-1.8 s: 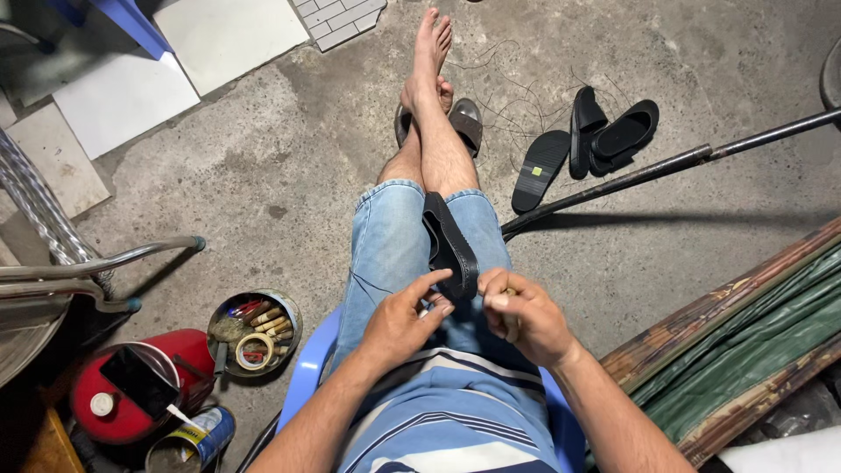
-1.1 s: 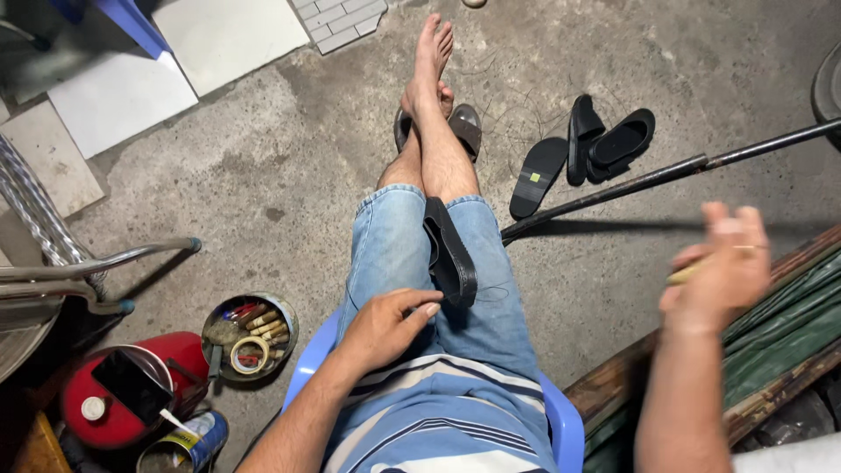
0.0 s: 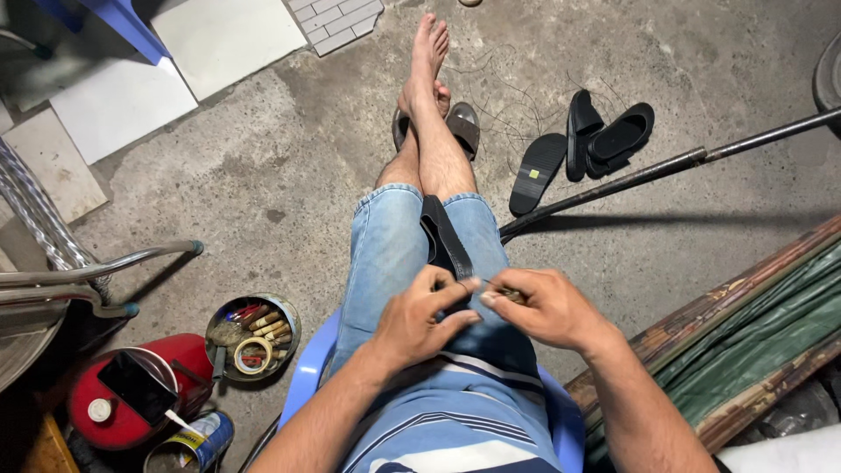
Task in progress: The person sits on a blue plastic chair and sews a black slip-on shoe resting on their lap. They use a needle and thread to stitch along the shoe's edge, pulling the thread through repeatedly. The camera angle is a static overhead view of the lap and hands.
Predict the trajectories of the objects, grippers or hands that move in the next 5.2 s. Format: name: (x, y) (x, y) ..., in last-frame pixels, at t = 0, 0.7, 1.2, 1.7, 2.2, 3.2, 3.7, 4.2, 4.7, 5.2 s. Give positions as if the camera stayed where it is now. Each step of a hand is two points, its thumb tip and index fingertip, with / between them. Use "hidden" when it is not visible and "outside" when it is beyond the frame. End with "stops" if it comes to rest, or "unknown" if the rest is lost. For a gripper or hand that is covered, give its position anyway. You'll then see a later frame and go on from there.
wooden-handled stitching awl: (507, 294) (504, 297) (495, 294) (499, 296) (497, 299) (498, 300) (502, 282) (475, 301) (660, 264) (508, 289)
thin black sewing thread: (478, 281) (386, 287) (376, 282) (374, 284) (377, 283) (371, 281) (371, 284) (368, 283) (517, 270) (480, 279)
left hand: (474, 317)/(477, 282) (460, 302)/(455, 291) (470, 292)/(471, 290) (470, 296)/(473, 290) (474, 298)/(479, 290) (460, 302)/(471, 275) (462, 284)/(465, 275) (443, 311)/(436, 276) (427, 311)/(435, 301) (425, 295)/(445, 295)
right hand: (492, 300)/(489, 300) (495, 296)/(472, 288) (499, 297)/(484, 291) (489, 295)/(481, 289) (489, 299)/(479, 287) (478, 306)/(477, 298) (473, 281)/(474, 275) (460, 302)/(450, 291) (685, 206)/(700, 194) (489, 289)/(476, 284)

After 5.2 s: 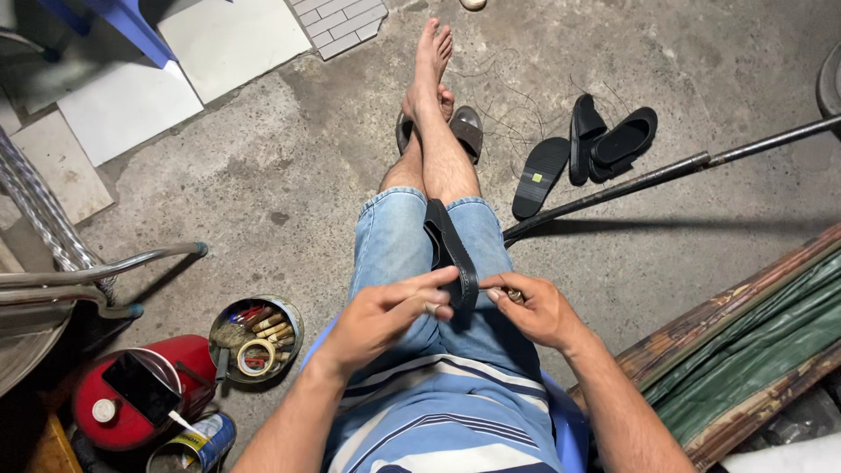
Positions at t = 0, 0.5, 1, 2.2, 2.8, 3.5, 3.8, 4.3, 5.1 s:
black slip-on sandal: (451, 256) (450, 254) (450, 254) (449, 249) (454, 262) (452, 268) (451, 268) stops
wooden-handled stitching awl: (511, 294) (520, 298) (509, 298) (492, 295) (498, 336) (528, 332) (508, 327) (498, 345) (600, 285)
thin black sewing thread: (484, 284) (488, 284) (366, 282) (377, 297) (374, 310) (377, 309) (375, 311) (372, 315) (503, 310)
left hand: (429, 301)/(449, 300) (462, 305)/(459, 270) (254, 287)/(211, 265) (474, 304)/(475, 300) (475, 337)/(479, 327) (448, 321)/(473, 304) (454, 339)/(457, 294) (436, 350)/(442, 310) (431, 338)/(439, 328)
right hand: (493, 294)/(479, 289) (497, 299)/(497, 305) (499, 300)/(481, 290) (490, 302)/(485, 292) (483, 340)/(476, 322) (504, 348)/(498, 309) (483, 334)/(484, 325) (468, 352)/(485, 355) (609, 254)/(604, 239)

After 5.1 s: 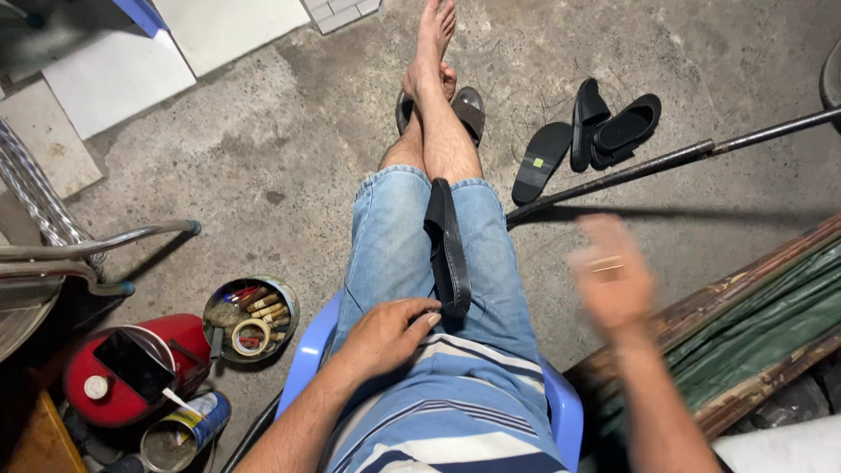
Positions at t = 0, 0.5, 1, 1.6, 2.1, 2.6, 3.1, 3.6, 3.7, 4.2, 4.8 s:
wooden-handled stitching awl: (605, 265) (504, 302) (488, 300) (494, 307) (484, 309) (479, 298) (486, 320) (488, 312) (490, 313) (536, 310) (496, 318)
thin black sewing thread: (506, 289) (487, 288) (366, 305) (429, 305) (369, 302) (368, 296) (369, 296) (370, 298) (367, 292) (493, 295) (366, 316)
left hand: (433, 317)/(441, 307) (451, 327)/(446, 283) (472, 333)/(475, 296) (442, 314)/(438, 295) (466, 312)/(466, 309) (465, 305)/(465, 305) (456, 317)/(460, 312) (461, 312)/(465, 307) (453, 304)/(459, 293) (456, 304)/(480, 288) (447, 323)/(453, 282)
right hand: (615, 234)/(610, 219) (482, 302)/(474, 300) (476, 308)/(479, 304) (491, 310)/(472, 300) (493, 312)/(481, 310) (479, 305)/(477, 297) (474, 318)/(465, 306) (473, 313)/(467, 301) (475, 314)/(470, 300) (539, 321)/(514, 293) (473, 312)/(479, 325)

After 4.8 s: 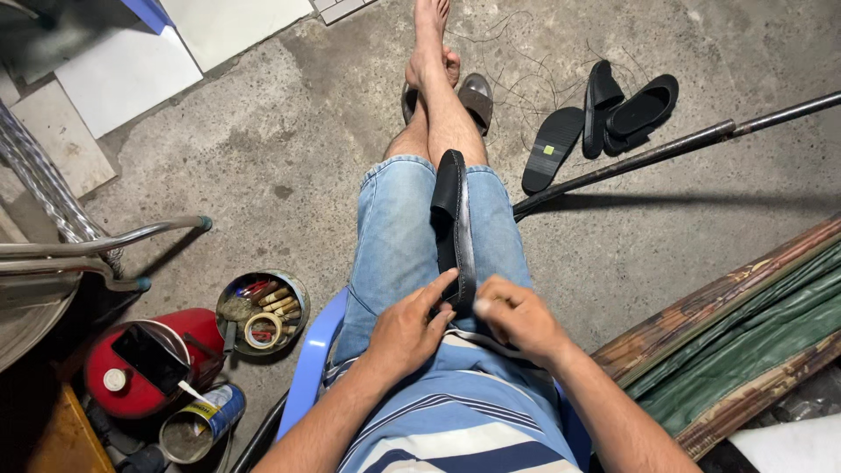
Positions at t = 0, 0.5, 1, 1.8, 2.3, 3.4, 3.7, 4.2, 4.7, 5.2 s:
wooden-handled stitching awl: (499, 309) (515, 299) (496, 301) (489, 296) (492, 298) (482, 294) (489, 307) (492, 310) (528, 310) (498, 313)
thin black sewing thread: (368, 306) (483, 291) (470, 293) (365, 310) (424, 294) (372, 290) (366, 291) (451, 294) (487, 285) (495, 284)
left hand: (449, 314)/(456, 272) (437, 294)/(442, 284) (435, 315)/(449, 320) (467, 317)/(475, 293) (407, 286)/(405, 279) (463, 299)/(464, 297) (438, 326)/(435, 325) (447, 295)/(450, 280) (443, 296)/(473, 282) (449, 319)/(461, 276)
right hand: (476, 303)/(482, 315) (503, 268)/(502, 272) (476, 302)/(474, 295) (470, 303)/(479, 302) (491, 304)/(472, 289) (475, 298)/(472, 290) (479, 312)/(473, 304) (479, 311)/(471, 297) (507, 320)/(496, 286) (482, 297)/(482, 312)

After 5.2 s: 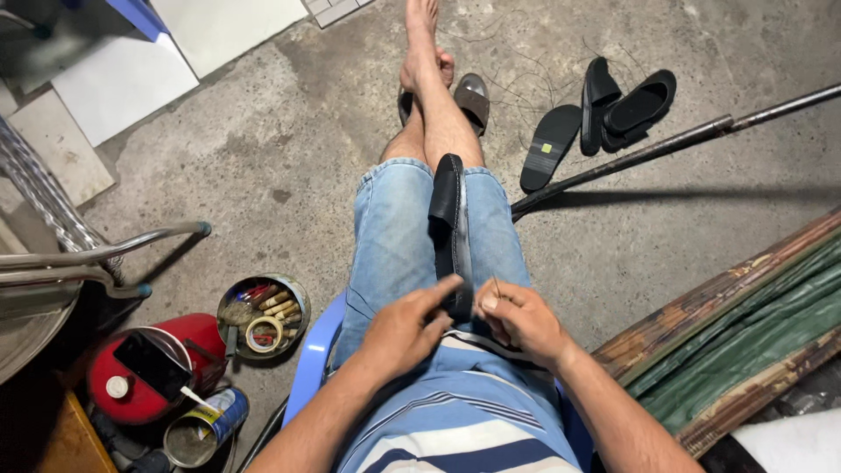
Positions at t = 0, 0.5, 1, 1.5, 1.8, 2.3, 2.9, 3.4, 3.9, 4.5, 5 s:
wooden-handled stitching awl: (497, 315) (629, 270) (501, 299) (503, 299) (493, 299) (489, 304) (485, 305) (475, 300) (486, 315) (473, 310) (505, 306)
thin black sewing thread: (494, 286) (521, 288) (486, 287) (479, 290) (363, 315) (430, 299) (371, 306) (370, 303) (447, 305) (440, 295) (486, 294)
left hand: (448, 322)/(459, 279) (432, 301)/(442, 302) (417, 328)/(432, 338) (446, 306)/(459, 291) (471, 325)/(474, 316) (416, 300)/(422, 287) (460, 308)/(458, 305) (459, 305)/(460, 304) (440, 321)/(442, 324) (442, 310)/(445, 290) (444, 297)/(470, 278)
right hand: (480, 299)/(481, 314) (633, 235)/(640, 243) (480, 299)/(476, 296) (480, 300)/(476, 297) (472, 307)/(476, 300) (492, 309)/(470, 298) (494, 312)/(475, 303) (472, 306)/(469, 298) (480, 318)/(470, 310) (467, 311)/(460, 303) (484, 313)/(479, 293)

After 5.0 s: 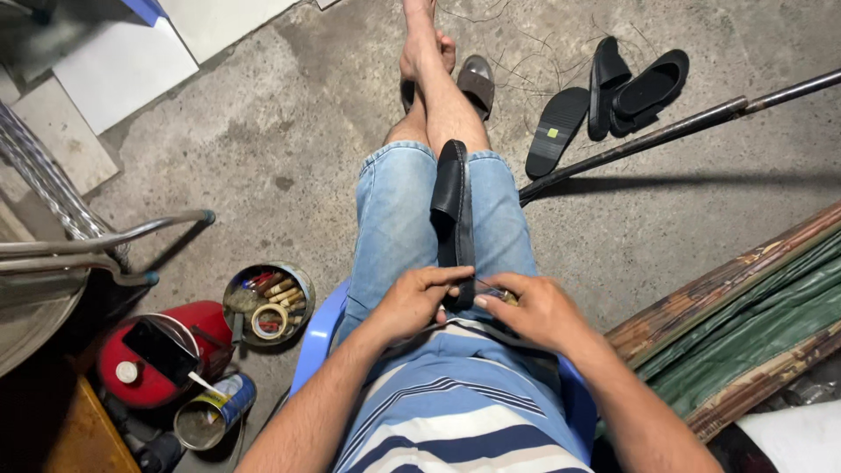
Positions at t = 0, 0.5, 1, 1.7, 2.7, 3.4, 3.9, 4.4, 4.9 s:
wooden-handled stitching awl: (505, 296) (489, 306) (673, 243) (507, 297) (497, 297) (484, 295) (486, 310) (486, 307) (540, 306)
thin black sewing thread: (485, 284) (449, 300) (527, 286) (483, 289) (380, 290) (373, 292) (365, 291) (365, 295) (494, 289)
left hand: (444, 288)/(469, 269) (435, 315)/(443, 275) (439, 305)/(441, 295) (459, 304)/(466, 290) (459, 308)/(457, 289) (462, 299)/(464, 295) (442, 327)/(435, 326) (441, 292)/(443, 285) (457, 299)/(477, 280)
right hand: (484, 304)/(479, 284) (472, 310)/(460, 303) (666, 222)/(688, 199) (483, 295)/(478, 290) (499, 301)/(476, 291) (484, 300)/(477, 290) (481, 313)/(473, 305) (475, 311)/(466, 300) (546, 319)/(516, 295)

